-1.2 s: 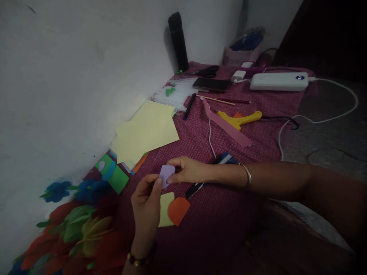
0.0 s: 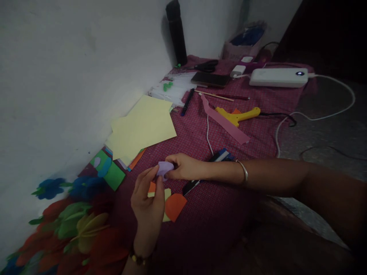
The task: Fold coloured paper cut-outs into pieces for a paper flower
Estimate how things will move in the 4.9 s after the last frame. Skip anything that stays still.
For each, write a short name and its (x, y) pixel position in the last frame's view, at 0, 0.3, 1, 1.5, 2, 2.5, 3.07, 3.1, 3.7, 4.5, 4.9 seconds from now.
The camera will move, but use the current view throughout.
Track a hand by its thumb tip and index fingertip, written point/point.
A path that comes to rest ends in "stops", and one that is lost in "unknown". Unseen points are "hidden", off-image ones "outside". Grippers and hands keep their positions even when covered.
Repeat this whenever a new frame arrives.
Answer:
lilac rounded paper cut-out: (165, 169) (165, 168) (167, 179) (166, 178) (167, 181) (163, 177) (158, 189) (159, 191) (154, 214) (153, 159) (160, 161)
left hand: (161, 178)/(159, 167) (158, 179)/(164, 174) (160, 173)/(160, 172) (85, 166)/(85, 160) (101, 155)/(101, 156) (148, 170)/(152, 176) (159, 189)/(158, 192) (160, 191)/(159, 195) (154, 226)/(156, 227) (164, 209)/(158, 202) (168, 215)/(164, 220)
right hand: (166, 177)/(168, 173) (167, 178)/(168, 173) (167, 174)/(165, 173) (166, 177)/(168, 176) (167, 178)/(168, 178) (167, 175)/(169, 173) (163, 203)/(165, 194) (162, 205)/(164, 196) (164, 250)/(161, 227) (156, 167)/(156, 167) (164, 166)/(164, 165)

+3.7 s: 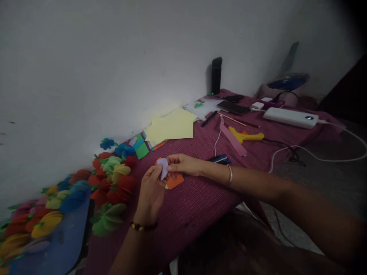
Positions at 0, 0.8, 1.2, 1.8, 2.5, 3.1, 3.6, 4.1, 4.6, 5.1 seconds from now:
lilac rounded paper cut-out: (163, 168) (173, 143) (176, 148) (184, 151) (181, 157) stops
orange rounded paper cut-out: (175, 180) (175, 180) (175, 176) (160, 184) (143, 194) (143, 194) (143, 194) (143, 194) (143, 202) (161, 160)
orange rounded paper cut-out: (158, 161) (158, 161) (158, 161) (158, 161) (158, 161) (158, 161) (160, 164) (154, 162) (140, 199) (160, 157)
stack of small yellow paper rectangles: (166, 184) (166, 184) (166, 184) (166, 184) (165, 177) (136, 169) (122, 185) (102, 196) (99, 197) (143, 197)
blue and black utility knife: (214, 161) (214, 161) (214, 161) (214, 161) (209, 165) (210, 148) stops
left hand: (164, 165)/(163, 169) (168, 174)/(165, 170) (169, 180)/(165, 181) (159, 181)/(156, 175) (163, 176)/(153, 171) (135, 172)/(134, 167) (113, 183)/(116, 175) (93, 195)/(96, 184) (88, 197)/(92, 185) (136, 184)/(135, 174)
right hand: (167, 169)/(166, 170) (173, 145)/(174, 145) (177, 149)/(178, 148) (187, 148)/(185, 143) (199, 175)/(197, 169) (198, 147)/(200, 142) (162, 164)/(155, 163) (159, 163)/(157, 162) (145, 195)/(145, 196) (164, 156)/(159, 150)

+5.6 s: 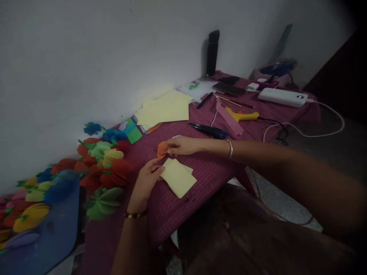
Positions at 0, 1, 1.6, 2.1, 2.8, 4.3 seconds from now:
stack of small yellow paper rectangles: (178, 177) (182, 175) (180, 175) (168, 146) (167, 157) (181, 172)
left hand: (164, 165)/(160, 158) (185, 178)/(181, 172) (171, 175)/(169, 169) (167, 155)/(161, 148) (165, 162)/(151, 153) (174, 164)/(170, 158)
right hand: (169, 151)/(166, 153) (173, 162)/(169, 163) (177, 158)/(169, 156) (185, 133)/(170, 140) (176, 159)/(166, 149) (185, 160)/(180, 165)

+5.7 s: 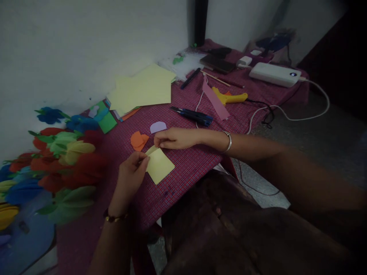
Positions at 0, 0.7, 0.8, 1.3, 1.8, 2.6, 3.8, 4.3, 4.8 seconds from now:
small yellow paper sheet: (151, 152) (132, 143) (128, 152) (129, 152) (134, 153) (135, 153) stops
left hand: (149, 159)/(148, 162) (112, 148)/(141, 156) (118, 148)/(139, 148) (127, 153)/(128, 144) (131, 153)/(131, 144) (133, 152)/(137, 147) (134, 151)/(140, 147) (135, 152)/(138, 144) (137, 152)/(138, 144)
right hand: (162, 147)/(158, 150) (147, 134)/(143, 135) (144, 146)/(141, 147) (139, 144)/(144, 144) (141, 144)/(145, 141) (146, 142)/(149, 142) stops

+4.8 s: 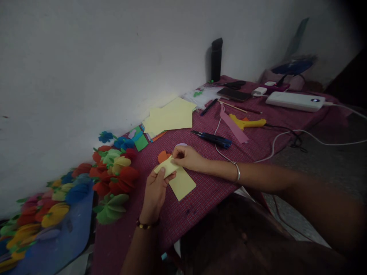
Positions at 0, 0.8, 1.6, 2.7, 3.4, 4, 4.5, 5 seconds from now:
small yellow paper sheet: (166, 167) (169, 167) (170, 165) (164, 165) (170, 157) (151, 170) stops
left hand: (167, 168)/(167, 161) (166, 167)/(169, 163) (169, 167)/(172, 173) (160, 167)/(161, 176) (154, 168)/(154, 171) (150, 173)/(146, 165) (181, 195)/(177, 181) (174, 183)/(174, 184)
right hand: (172, 161)/(175, 160) (171, 162)/(175, 161) (171, 159)/(176, 160) (172, 158)/(176, 160) (172, 163)/(175, 164) (195, 195)/(172, 182) (185, 176)/(178, 177) (183, 171)/(177, 175)

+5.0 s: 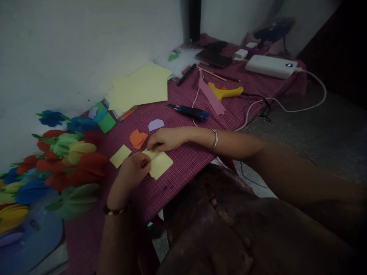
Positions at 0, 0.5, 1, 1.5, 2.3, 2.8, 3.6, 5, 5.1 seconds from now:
small yellow paper sheet: (153, 157) (146, 147) (146, 143) (143, 150) (144, 145) (132, 143) (138, 145) stops
left hand: (149, 164)/(150, 164) (140, 161)/(142, 162) (123, 151)/(118, 145) (135, 152)/(133, 150) (134, 156)/(127, 147) (128, 152)/(131, 157) (133, 150)/(132, 148) (132, 149)/(139, 145) (133, 149)/(140, 145)
right hand: (158, 151)/(152, 155) (146, 133)/(156, 140) (145, 148)/(144, 148) (145, 146)/(140, 145) (149, 139)/(143, 139) (139, 131)/(143, 129) (140, 143)/(143, 143) stops

